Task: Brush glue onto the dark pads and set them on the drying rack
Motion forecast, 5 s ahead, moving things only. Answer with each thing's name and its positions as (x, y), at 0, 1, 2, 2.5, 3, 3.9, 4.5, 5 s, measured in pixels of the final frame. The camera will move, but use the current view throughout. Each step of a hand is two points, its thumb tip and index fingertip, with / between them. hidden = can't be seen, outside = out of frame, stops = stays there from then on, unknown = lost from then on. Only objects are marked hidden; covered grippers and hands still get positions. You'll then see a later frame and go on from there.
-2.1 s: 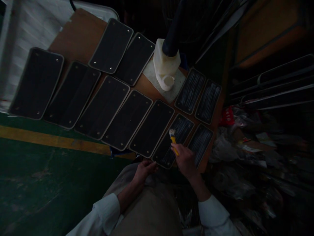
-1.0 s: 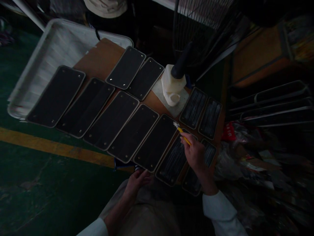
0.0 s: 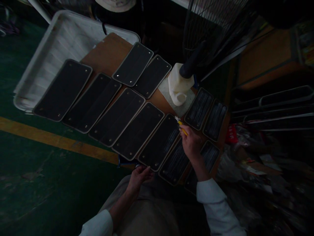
yellow-handled glue brush: (182, 126) (173, 126) (178, 120) (149, 165) (163, 116) (139, 145) (128, 161) (155, 118)
left hand: (150, 166)/(150, 168) (145, 165)/(145, 167) (145, 164)/(146, 165) (145, 164)/(146, 166) (119, 161)/(119, 162) (121, 153)/(121, 156) stops
right hand: (179, 132)/(178, 128) (171, 133)/(171, 129) (178, 124)/(177, 121) (149, 172)/(147, 168) (161, 120)/(160, 118) (141, 150)/(138, 146) (127, 171)/(124, 167) (155, 122)/(154, 120)

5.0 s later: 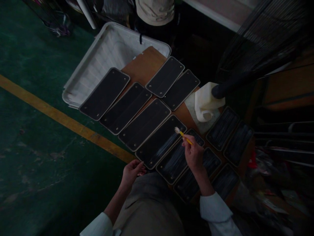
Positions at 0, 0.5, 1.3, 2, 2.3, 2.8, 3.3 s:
yellow-handled glue brush: (184, 136) (155, 164) (179, 129) (170, 137) (180, 125) (146, 162) (180, 127)
right hand: (184, 140)/(182, 137) (154, 172)/(152, 168) (177, 136)/(176, 133) (175, 138)/(173, 136) (179, 130)/(178, 127) (148, 167)/(145, 164) (178, 133)/(176, 130)

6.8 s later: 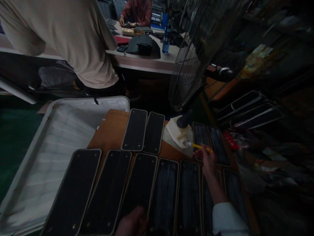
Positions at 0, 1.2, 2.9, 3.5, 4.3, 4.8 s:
yellow-handled glue brush: (199, 147) (195, 150) (163, 181) (190, 155) (152, 171) outside
dark rectangular pad with light trim: (135, 130) (135, 129) (129, 127) stops
left hand: (145, 212)/(144, 216) (128, 150)/(133, 144) (125, 235)/outside (126, 235)/outside stops
right hand: (203, 146)/(201, 145) (203, 152)/(202, 154) (168, 185)/(166, 179) (190, 161)/(188, 155) (153, 179)/(151, 173) outside

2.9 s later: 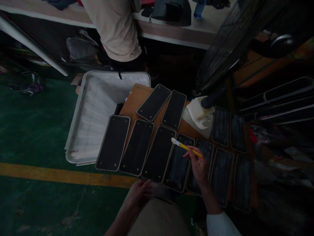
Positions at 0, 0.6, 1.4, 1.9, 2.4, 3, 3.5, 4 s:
yellow-handled glue brush: (185, 147) (212, 133) (175, 140) (166, 185) (167, 165) (169, 146) (160, 180) (166, 139)
right hand: (191, 151)/(188, 148) (211, 138)/(209, 133) (176, 146)/(174, 142) (168, 191)/(165, 186) (168, 173)/(166, 168) (171, 153)/(169, 148) (162, 187)/(159, 183) (166, 145)/(165, 141)

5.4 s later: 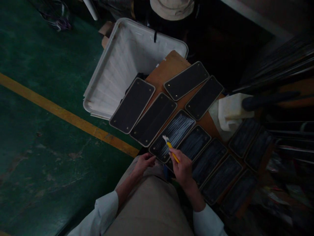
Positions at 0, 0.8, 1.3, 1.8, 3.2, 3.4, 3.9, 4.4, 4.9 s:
yellow-handled glue brush: (171, 147) (183, 124) (166, 117) (159, 122) (141, 132) (142, 131) (142, 138) (147, 87) (129, 123)
left hand: (156, 157)/(155, 158) (148, 150)/(149, 153) (144, 144)/(144, 148) (144, 144)/(144, 149) (140, 142)/(139, 145) (140, 142)/(139, 145) (140, 142)/(140, 145) (121, 129)/(122, 132) (121, 128)/(121, 131)
right hand: (168, 160)/(166, 154) (184, 130)/(182, 125) (165, 123)/(165, 119) (159, 129)/(157, 125) (141, 139)/(139, 135) (142, 137)/(139, 133) (145, 144)/(141, 140) (147, 93)/(146, 89) (129, 129)/(126, 126)

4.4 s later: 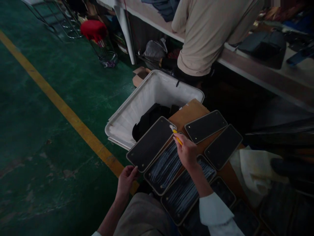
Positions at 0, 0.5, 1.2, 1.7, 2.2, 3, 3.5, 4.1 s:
yellow-handled glue brush: (176, 134) (151, 165) (153, 150) (166, 128) (143, 153) (167, 135) (153, 176) (224, 187)
left hand: (138, 167)/(136, 169) (138, 165)/(136, 168) (139, 164)/(137, 165) (139, 164)/(137, 165) (139, 164)/(137, 164) (139, 164)/(137, 164) (139, 166)/(138, 165) (169, 215)/(165, 217)
right hand: (175, 139)/(174, 135) (150, 174)/(147, 169) (152, 159)/(150, 154) (165, 134)/(164, 130) (145, 158)/(141, 154) (167, 139)/(165, 136) (156, 186)/(153, 181) (222, 197)/(220, 189)

